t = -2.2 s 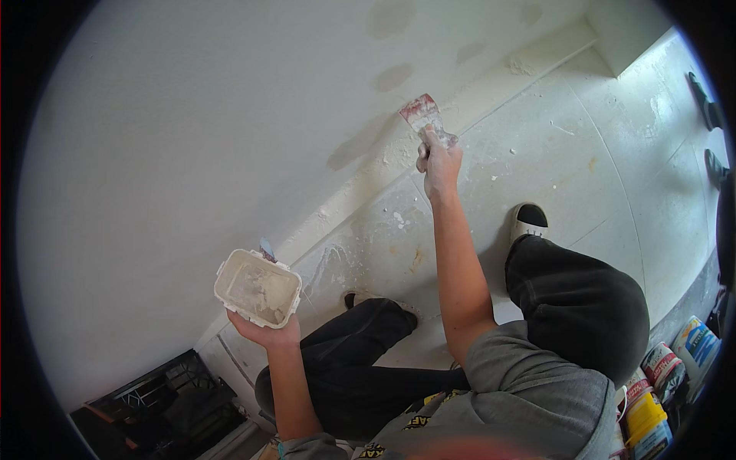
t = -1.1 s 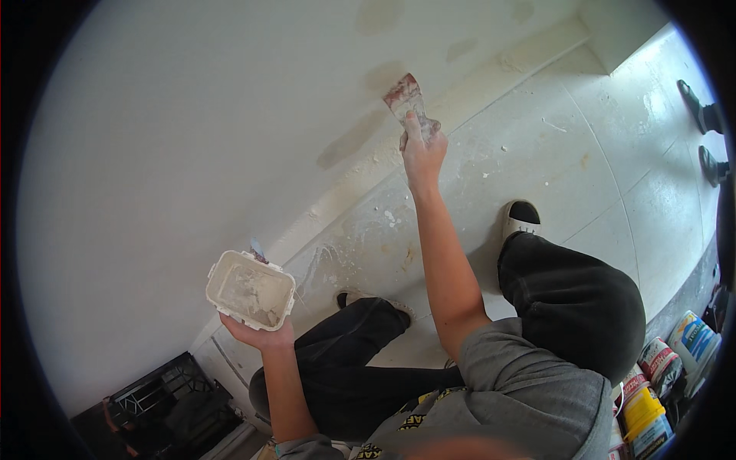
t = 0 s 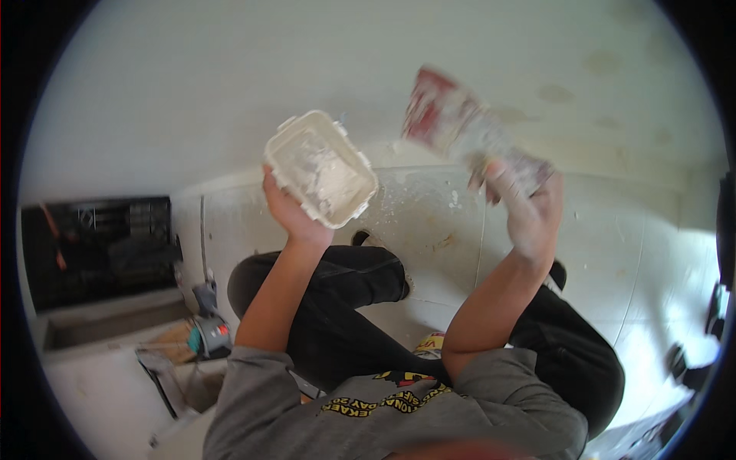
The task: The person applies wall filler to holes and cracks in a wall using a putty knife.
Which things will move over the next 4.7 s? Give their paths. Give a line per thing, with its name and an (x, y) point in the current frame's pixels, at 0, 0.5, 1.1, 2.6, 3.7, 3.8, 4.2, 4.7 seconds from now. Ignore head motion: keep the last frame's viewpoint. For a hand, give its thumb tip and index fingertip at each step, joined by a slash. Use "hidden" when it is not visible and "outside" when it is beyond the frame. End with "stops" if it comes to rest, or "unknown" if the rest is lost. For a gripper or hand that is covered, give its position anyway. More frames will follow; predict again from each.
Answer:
white plastic tub of filler: (321, 169) (297, 167) (293, 160) (310, 164) (307, 159) (303, 161) (301, 165) (310, 163)
red putty knife caked with filler: (469, 130) (352, 178) (342, 164) (326, 159) (365, 144) (336, 157) (308, 164) (314, 165)
left hand: (265, 166)/(291, 132) (249, 182)/(279, 137) (242, 189)/(268, 142) (261, 190)/(301, 137) (252, 175)/(281, 136) (253, 173)/(287, 132) (251, 184)/(292, 141) (260, 181)/(293, 143)
right hand: (493, 158)/(485, 160) (368, 180)/(372, 152) (364, 163)/(366, 148) (352, 145)/(352, 155) (399, 129)/(397, 130) (368, 143)/(369, 141) (326, 169)/(335, 153) (312, 193)/(327, 162)

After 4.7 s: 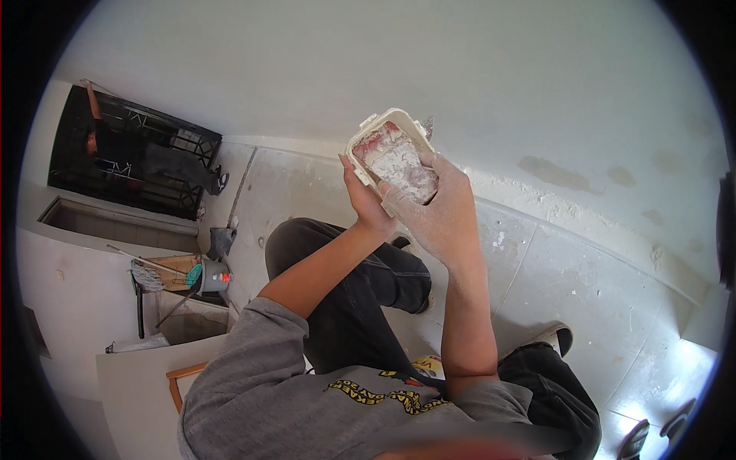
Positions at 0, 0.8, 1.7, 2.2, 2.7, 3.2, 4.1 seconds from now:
white plastic tub of filler: (389, 158) (388, 159) (384, 160) (385, 153) (383, 154) (375, 152) (427, 171)
red putty knife caked with filler: (398, 162) (398, 161) (391, 161) (393, 156) (393, 157) (457, 128) (479, 183)
left hand: (337, 156)/(379, 133) (335, 160)/(379, 135) (329, 161)/(374, 134) (327, 157)/(376, 129) (330, 158)/(373, 130) (321, 145)/(355, 116) (373, 124)/(435, 118)
right hand: (389, 186)/(409, 163) (388, 179)/(406, 162) (378, 178)/(398, 158) (380, 173)/(400, 154) (381, 171)/(398, 153) (454, 163)/(472, 140) (495, 192)/(505, 191)

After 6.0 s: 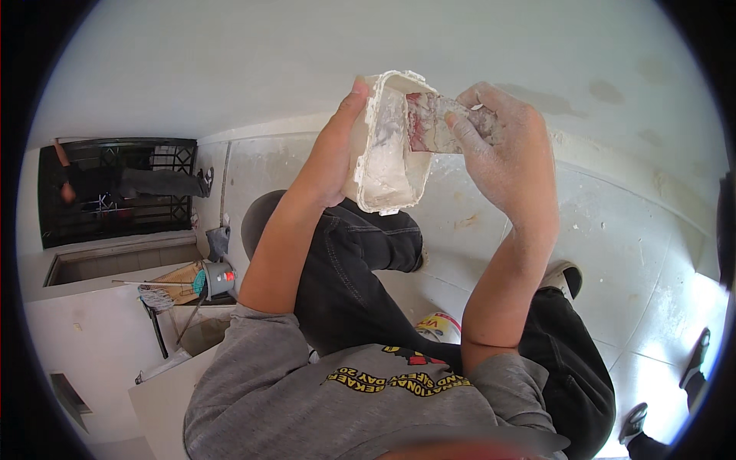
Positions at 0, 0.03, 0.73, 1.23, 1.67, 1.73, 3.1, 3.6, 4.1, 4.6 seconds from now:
white plastic tub of filler: (391, 143) (391, 141) (390, 149) (389, 151) (367, 115) (363, 114) (392, 142) hidden hidden hidden
red putty knife caked with filler: (449, 124) (449, 122) (449, 130) (436, 124) (554, 110) (586, 109) (579, 146) (580, 141) (575, 146) (577, 138)
left hand: (358, 79)/(407, 94) (358, 79)/(408, 94) (368, 84)/(409, 104) (370, 85)/(405, 106) (320, 79)/(366, 67) (316, 76)/(368, 66) (351, 96)/(390, 100) unknown
right hand: (464, 120)/(469, 115) (464, 119)/(469, 114) (459, 124)/(465, 119) (446, 122)/(452, 119) (569, 129)/(571, 122) (593, 135)/(593, 130) (574, 156)/(580, 155) (578, 152)/(583, 150) (570, 157)/(575, 156) (572, 154)/(577, 151)

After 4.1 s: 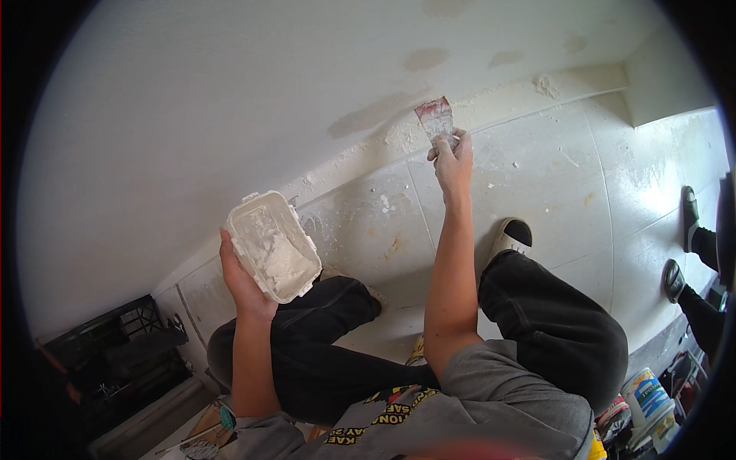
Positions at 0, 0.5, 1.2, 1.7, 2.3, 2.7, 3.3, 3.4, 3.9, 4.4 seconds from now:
red putty knife caked with filler: (438, 123) (436, 115) (431, 111) (437, 123) (428, 111) (430, 110) (432, 108) (428, 106) (363, 140) (451, 100)
right hand: (439, 137)/(444, 131) (440, 133)/(444, 125) (431, 115)/(434, 111) (437, 135)/(440, 127) (431, 115)/(434, 110) (432, 122)/(434, 114) (437, 118)/(440, 112) (430, 109)/(433, 104) (368, 148)/(375, 138) (459, 131)/(460, 112)

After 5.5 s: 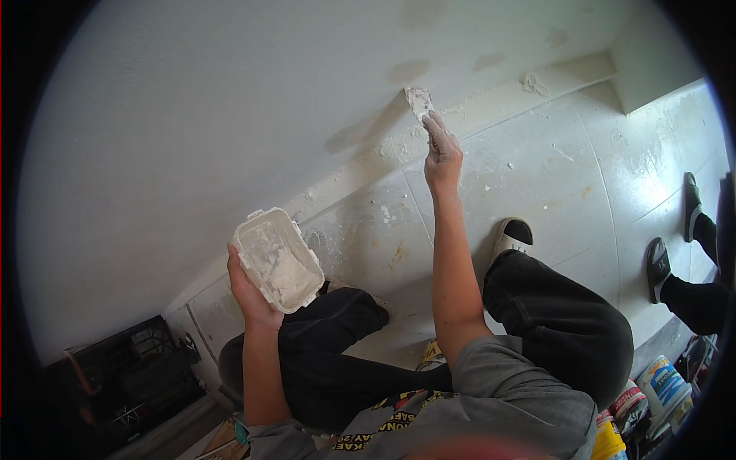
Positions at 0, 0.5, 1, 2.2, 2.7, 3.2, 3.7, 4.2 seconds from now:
red putty knife caked with filler: (424, 113) (429, 110) (426, 112) (432, 125) (428, 132) (405, 132) (410, 129) (391, 124)
right hand: (435, 137)/(427, 117) (438, 136)/(432, 115) (434, 134)/(431, 115) (429, 145)/(435, 127) (427, 145)/(431, 129) (414, 143)/(415, 129) (404, 144)/(410, 130) (376, 136)/(387, 122)

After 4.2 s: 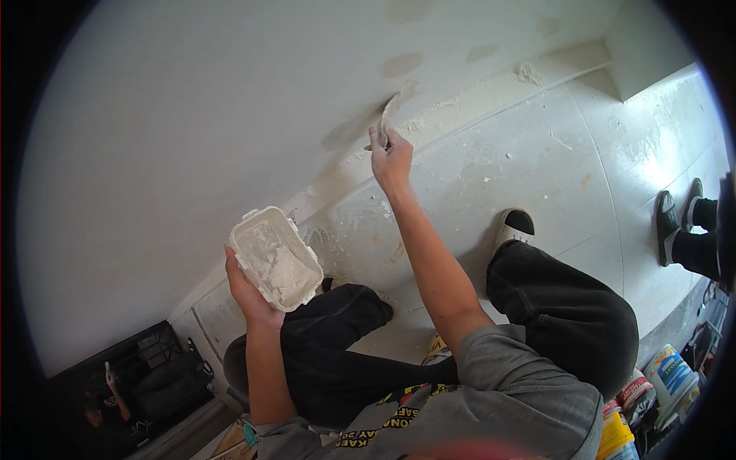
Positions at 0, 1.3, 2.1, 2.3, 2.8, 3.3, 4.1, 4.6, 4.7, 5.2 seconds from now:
red putty knife caked with filler: (386, 120) (394, 142) (384, 126) (401, 139) (396, 130) (369, 149) (395, 139) (374, 131) (377, 131) (378, 136)
right hand: (372, 133)/(382, 118) (393, 159)/(395, 147) (389, 150)/(384, 127) (407, 152)/(403, 133) (403, 147)/(399, 123) (378, 174)/(367, 148) (402, 156)/(390, 136) (386, 152)/(371, 128) (390, 150)/(376, 128) (387, 161)/(376, 136)

